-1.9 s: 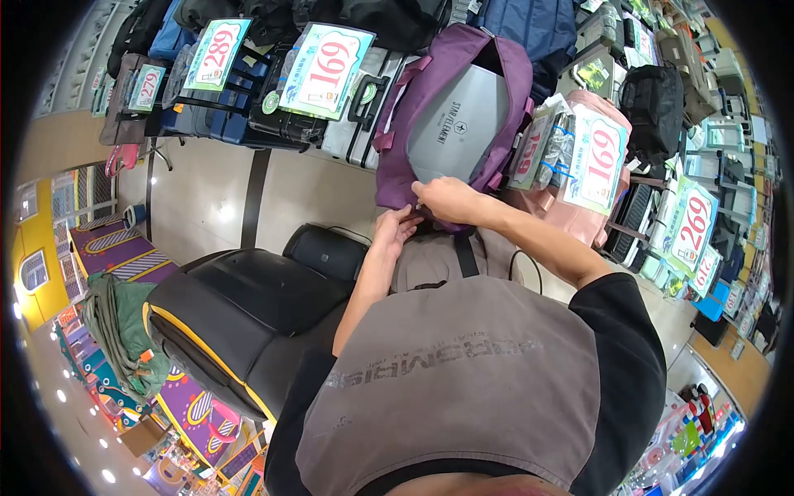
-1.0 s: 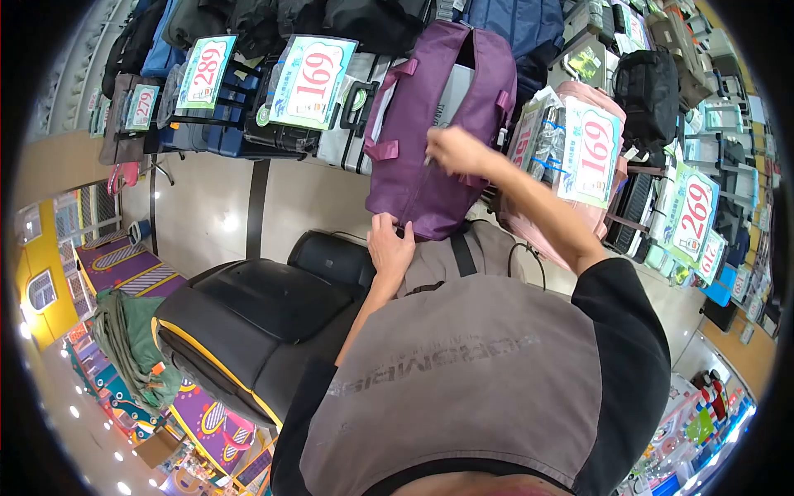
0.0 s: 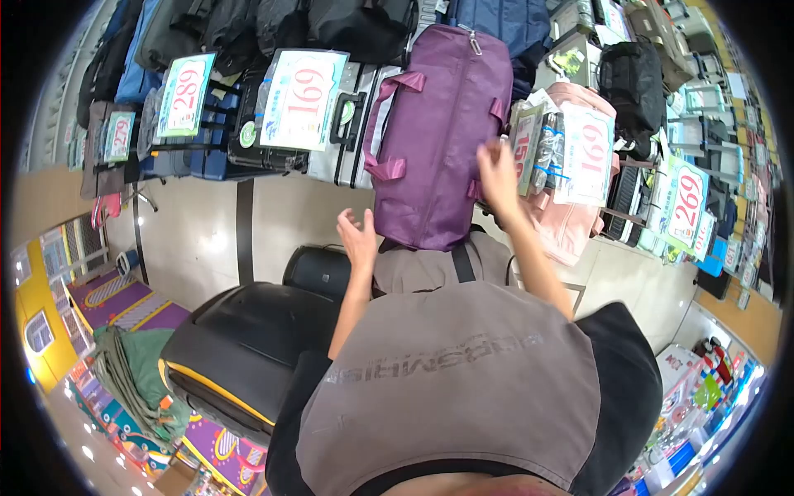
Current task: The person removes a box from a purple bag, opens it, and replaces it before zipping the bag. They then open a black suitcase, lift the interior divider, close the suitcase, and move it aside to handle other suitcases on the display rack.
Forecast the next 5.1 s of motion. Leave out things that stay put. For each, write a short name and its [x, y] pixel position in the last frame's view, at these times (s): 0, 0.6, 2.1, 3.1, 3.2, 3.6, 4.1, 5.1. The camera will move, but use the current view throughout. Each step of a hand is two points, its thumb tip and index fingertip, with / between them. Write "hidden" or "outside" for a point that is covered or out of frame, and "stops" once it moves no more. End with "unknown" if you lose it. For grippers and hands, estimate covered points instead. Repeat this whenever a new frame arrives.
purple duffel bag: [439, 136] [452, 123] [470, 129] stops
left hand: [370, 211]/[351, 209] [397, 156]/[419, 169] [543, 245]/[539, 249] [657, 188]/[651, 185] [663, 195]/[660, 194] [662, 194]/[658, 196] [652, 189]/[649, 189] [653, 266]/[651, 268]
right hand: [481, 150]/[490, 146] [461, 183]/[492, 169] [641, 247]/[636, 241] [689, 234]/[682, 231] [683, 234]/[674, 232] [678, 229]/[670, 230] [684, 236]/[673, 237] [693, 226]/[686, 224]

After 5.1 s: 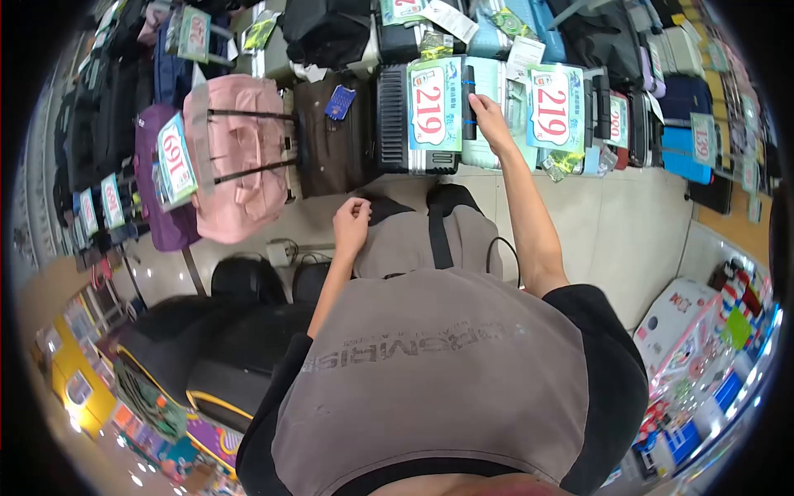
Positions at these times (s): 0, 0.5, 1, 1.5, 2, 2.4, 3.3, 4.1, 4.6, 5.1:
159 price sign on a suitcase handle: hidden hidden hidden hidden [603, 111] [618, 115] [573, 119] stops
219 price sign on a mint suitcase handle: [555, 107] [555, 107] [555, 107] [555, 107] [555, 107] [555, 107] [555, 107] [548, 107] [511, 115] [517, 107]
left hand: [366, 202]/[367, 206] [369, 187]/[376, 188] [409, 162]/[415, 165] [493, 160]/[500, 172] [618, 103]/[596, 91] [606, 104]/[599, 100] [562, 123]/[556, 122] [529, 127]/[525, 122] [467, 199]/[466, 199] [469, 286]/[469, 286]
right hand: [471, 97]/[467, 102] [564, 78]/[567, 75] [610, 110]/[612, 112] [619, 112]/[606, 117] [620, 119]/[608, 117] [647, 130]/[642, 125] [597, 136]/[596, 140] [580, 116]/[574, 114] [536, 119]/[537, 121] [472, 89]/[464, 102]

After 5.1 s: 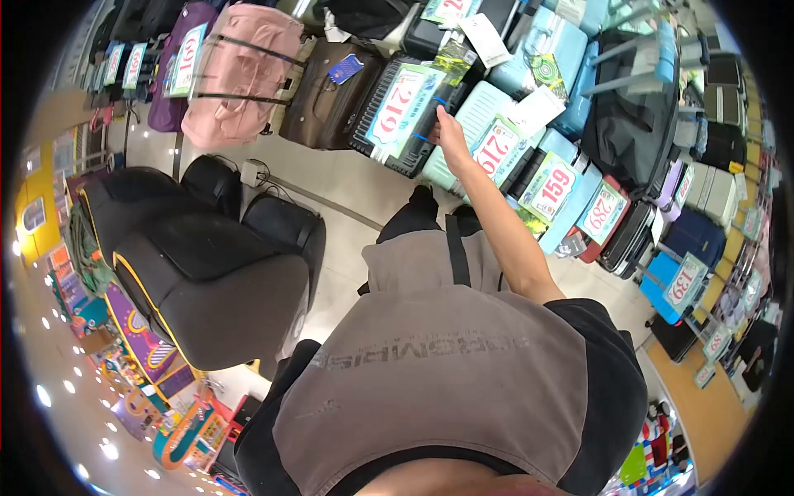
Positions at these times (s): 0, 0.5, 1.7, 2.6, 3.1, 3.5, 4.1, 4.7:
black hard-shell suitcase with silver trim: [403, 118] [393, 122] [380, 127] [519, 164] [560, 195] [561, 207] [559, 213] [560, 198]
left hand: [367, 282]/[369, 282] [370, 272]/[373, 272] [306, 175]/[335, 166] [349, 63]/[359, 76] [501, 123]/[464, 114] [557, 152]/[512, 125] [539, 127]/[541, 142] [527, 105]/[527, 117]
right hand: [440, 108]/[430, 117] [427, 104]/[415, 109] unknown

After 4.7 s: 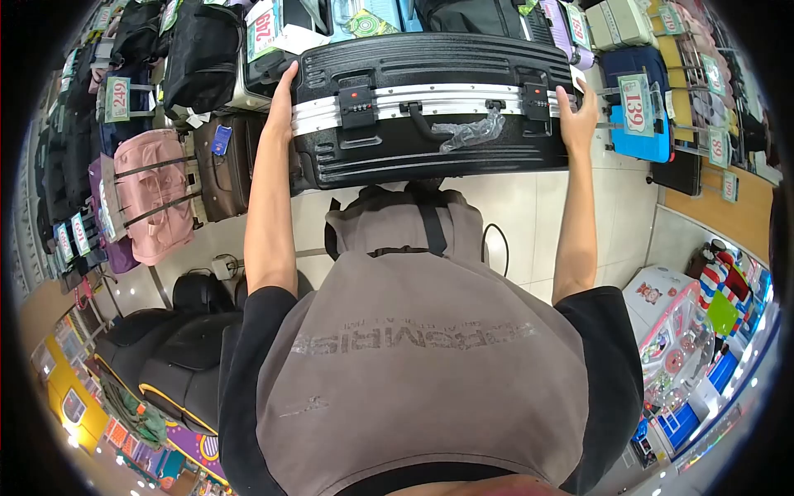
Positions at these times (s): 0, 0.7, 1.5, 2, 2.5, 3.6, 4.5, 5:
black hard-shell suitcase with silver trim: [432, 112] [418, 112] [452, 111] [456, 112] [459, 114] [463, 115] [426, 117] [423, 165]
left hand: [294, 66]/[314, 72] [372, 98]/[353, 85] [376, 94]/[366, 82] [375, 93]/[364, 85] [378, 95]/[349, 87] [374, 104]/[341, 85] [357, 98]/[316, 77] [339, 65]/[320, 32]
right hand: [553, 89]/[574, 80] [520, 91]/[528, 83] [525, 88]/[530, 78] [525, 88]/[530, 78] [528, 90]/[532, 81] [534, 96]/[559, 97] [523, 104]/[557, 102] [522, 191]/[554, 188]

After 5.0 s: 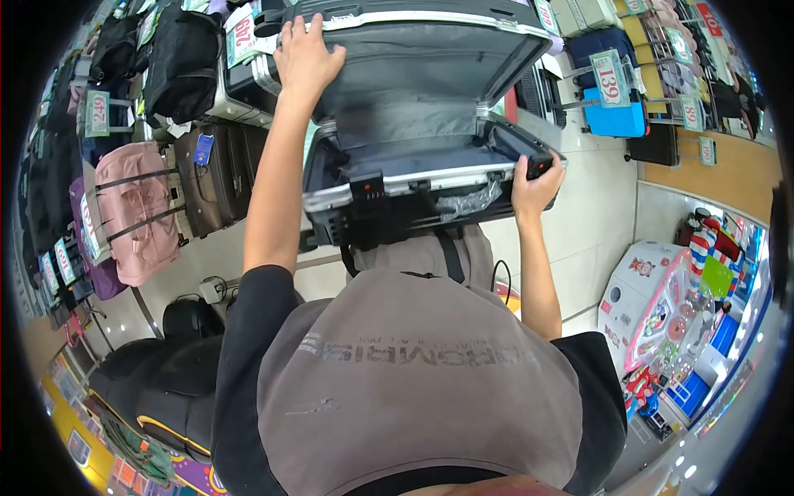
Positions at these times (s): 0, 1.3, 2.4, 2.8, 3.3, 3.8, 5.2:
black hard-shell suitcase with silver trim: [424, 136] [415, 144] [412, 133] [412, 112] [419, 103] [418, 90] [435, 98]
left hand: [334, 46]/[315, 14] [324, 115]/[323, 116] [322, 106]/[319, 102] [305, 78]/[302, 77] [309, 67]/[303, 77] [282, 25]/[289, 33] [340, 170]/[343, 159]
right hand: [522, 157]/[552, 151] [481, 89]/[478, 91] [437, 72]/[438, 77] [547, 26]/[524, 7] [488, 26]/[463, 6] [299, 24]/[298, 17] [500, 91]/[496, 95]

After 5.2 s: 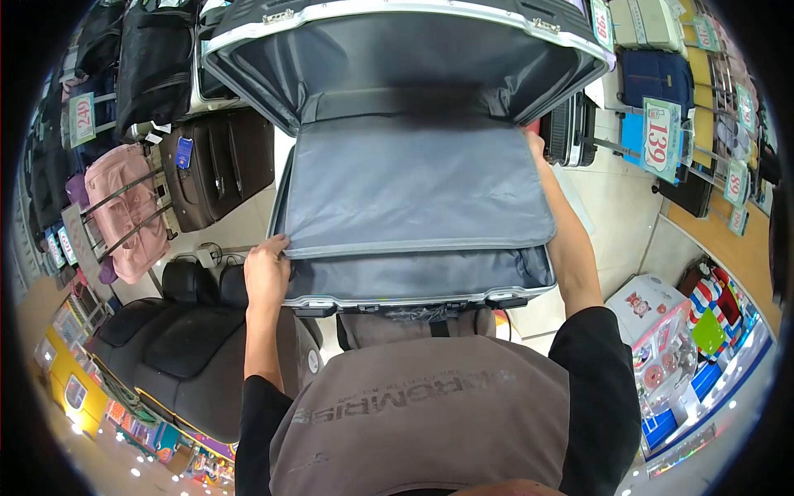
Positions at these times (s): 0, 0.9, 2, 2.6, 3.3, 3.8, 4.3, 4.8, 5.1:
black hard-shell suitcase with silver trim: [416, 149] [393, 164] [441, 159] [463, 164] [478, 147] [421, 141] [374, 156] [366, 157] [387, 145]
left hand: [281, 259]/[285, 241] [225, 163]/[226, 156] [451, 128]/[503, 110] [533, 34]/[497, 23] [426, 38]/[383, 28] [284, 78]/[261, 42] [251, 35]/[248, 38] [230, 101]/[233, 104] [293, 135]/[297, 131]
right hand: [515, 128]/[509, 133] [541, 99]/[533, 100] [552, 93]/[546, 103] [542, 95]/[538, 106] [534, 11]/[539, 23] [294, 47]/[295, 38] [279, 41]/[271, 28] [269, 23]/[269, 18] [257, 43]/[274, 25]

